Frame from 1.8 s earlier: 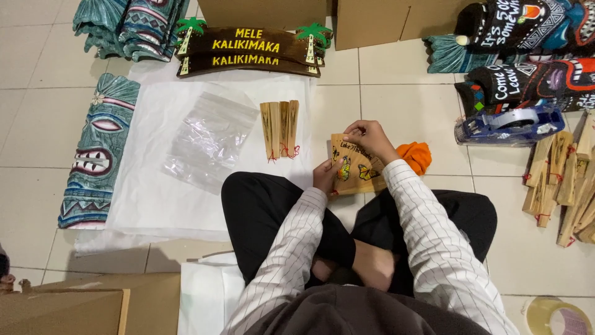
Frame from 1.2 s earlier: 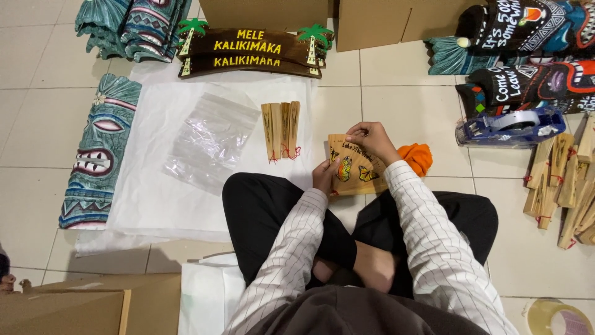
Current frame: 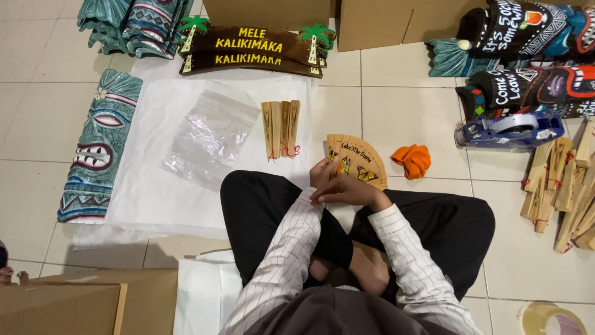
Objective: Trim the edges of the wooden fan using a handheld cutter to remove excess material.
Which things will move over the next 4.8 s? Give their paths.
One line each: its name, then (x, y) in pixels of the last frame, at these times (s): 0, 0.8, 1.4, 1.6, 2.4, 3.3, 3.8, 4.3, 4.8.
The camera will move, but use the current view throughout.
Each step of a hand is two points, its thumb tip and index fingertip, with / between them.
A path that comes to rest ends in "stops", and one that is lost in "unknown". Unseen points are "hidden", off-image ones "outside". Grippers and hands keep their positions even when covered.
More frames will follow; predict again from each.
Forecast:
right hand: (316, 201)/(308, 201) (345, 150)/(347, 139) (342, 150)/(343, 139) (344, 150)/(345, 140) (348, 148)/(348, 137) (336, 151)/(339, 138) (338, 148)/(340, 137) stops

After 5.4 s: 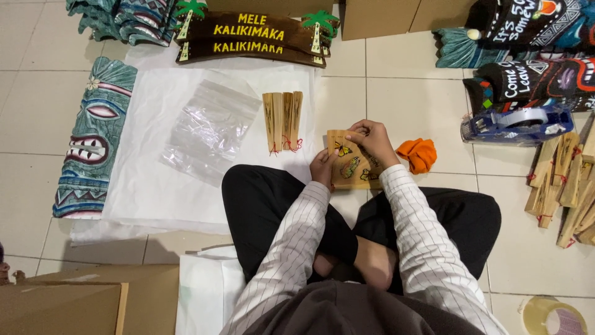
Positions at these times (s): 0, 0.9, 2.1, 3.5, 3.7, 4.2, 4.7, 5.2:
wooden folding fan with butterflies: (353, 162) (353, 163) (354, 162) (356, 161) (355, 163) (354, 162) (349, 160) (346, 147)
left hand: (341, 148)/(336, 146) (345, 151)/(337, 148) (341, 147)/(336, 146) (340, 146)/(335, 145) (341, 148)/(335, 146) (335, 148)/(331, 146) (325, 144)/(320, 144) (311, 139)/(313, 135)
right hand: (344, 139)/(348, 131) (340, 143)/(342, 134) (344, 140)/(345, 128) (348, 134)/(345, 128) (338, 143)/(341, 131) (345, 140)/(347, 134) (390, 156)/(391, 147) (378, 158)/(386, 153)

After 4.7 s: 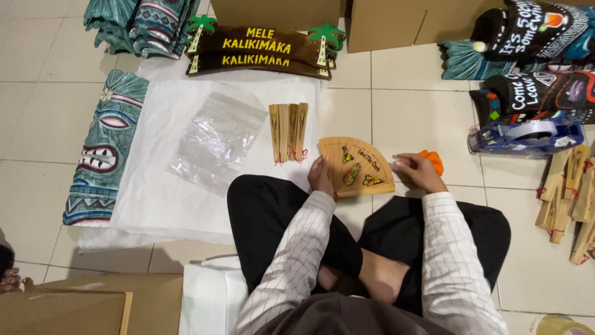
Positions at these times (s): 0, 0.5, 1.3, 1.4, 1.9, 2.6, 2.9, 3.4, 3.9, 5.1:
wooden folding fan with butterflies: (353, 168) (350, 155) (357, 141) (359, 138) (342, 143) (347, 144) (344, 144) (342, 145) (346, 146) (348, 143)
orange cloth: (430, 161) (430, 161) (430, 161) (430, 161) (417, 162) (357, 177) (400, 172) (386, 173) (359, 175) (424, 174)
left hand: (330, 152)/(325, 152) (315, 147)/(318, 143) (329, 154)/(323, 146) (336, 159)/(329, 150) (339, 162)/(317, 152) (346, 166)/(323, 155) (341, 166)/(319, 155) (341, 167)/(317, 157) (347, 169)/(324, 155) (347, 169)/(329, 152)
right hand: (394, 164)/(395, 155) (381, 166)/(390, 161) (397, 165)/(400, 162) (396, 165)/(399, 161) (411, 165)/(428, 148) (365, 187)/(354, 175) (398, 182)/(397, 173) (389, 184)/(385, 172) (365, 181)/(353, 172) (391, 161)/(403, 159)

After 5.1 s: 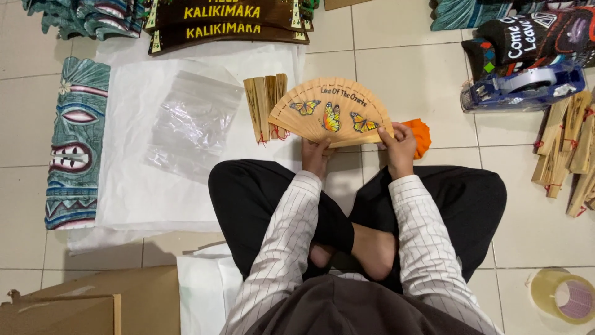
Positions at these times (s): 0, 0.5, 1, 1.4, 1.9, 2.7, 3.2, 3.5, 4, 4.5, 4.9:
wooden folding fan with butterflies: (332, 112) (323, 112) (321, 113) (321, 114) (330, 119) (330, 124) (334, 126) (335, 127) (334, 126) (334, 125) (337, 129)
orange cloth: (417, 137) (417, 137) (417, 137) (414, 133) (368, 128) (376, 130) (385, 134) (366, 131) (383, 134) (353, 136) (382, 129)
left hand: (333, 139)/(313, 124) (323, 131)/(316, 127) (313, 129)/(311, 128) (316, 129)/(310, 128) (331, 139)/(319, 131) (328, 144)/(320, 135) (329, 146)/(318, 136) (331, 147)/(318, 134) (330, 147)/(314, 130) stops
right hand: (379, 127)/(392, 123) (375, 133)/(384, 124) (369, 137)/(375, 129) (398, 144)/(407, 127) (375, 137)/(372, 121) (374, 143)/(371, 126) (383, 147)/(380, 134) (369, 140)/(358, 127) (384, 146)/(383, 136) (351, 148)/(347, 140) (382, 143)/(377, 129)

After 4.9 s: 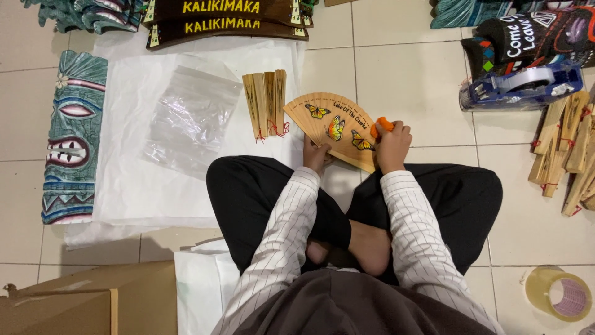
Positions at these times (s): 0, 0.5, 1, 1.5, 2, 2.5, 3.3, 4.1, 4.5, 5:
orange cloth: (381, 127) (368, 127) (387, 124) (343, 138) (401, 123) (390, 124) (374, 115) (378, 124) (354, 132) (338, 137)
left hand: (332, 145)/(312, 128) (332, 147)/(315, 130) (331, 147)/(316, 130) (337, 150)/(319, 130) (334, 148)/(321, 131) (337, 138)/(323, 129) (333, 135)/(318, 127) (331, 144)/(321, 133) (331, 146)/(322, 136) (336, 145)/(328, 135)
right hand: (381, 141)/(377, 127) (371, 141)/(363, 130) (386, 137)/(385, 123) (342, 147)/(340, 140) (394, 139)/(406, 121) (372, 121)/(378, 118) (379, 125)/(375, 109) (375, 144)/(377, 124) (354, 141)/(349, 135) (333, 147)/(330, 144)

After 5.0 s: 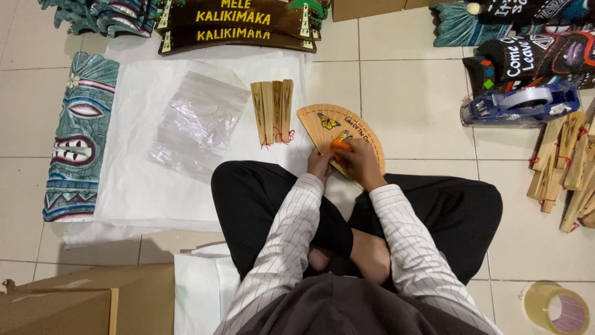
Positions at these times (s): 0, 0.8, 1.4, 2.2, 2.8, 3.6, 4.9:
orange cloth: (341, 145) (380, 128) (349, 140) (366, 132) (388, 129) (359, 132) (362, 133)
right hand: (335, 155)/(332, 152) (382, 140)/(377, 126) (349, 149)/(347, 142) (365, 136)/(357, 128) (385, 143)/(385, 129) (357, 141)/(353, 139) (366, 143)/(354, 138)

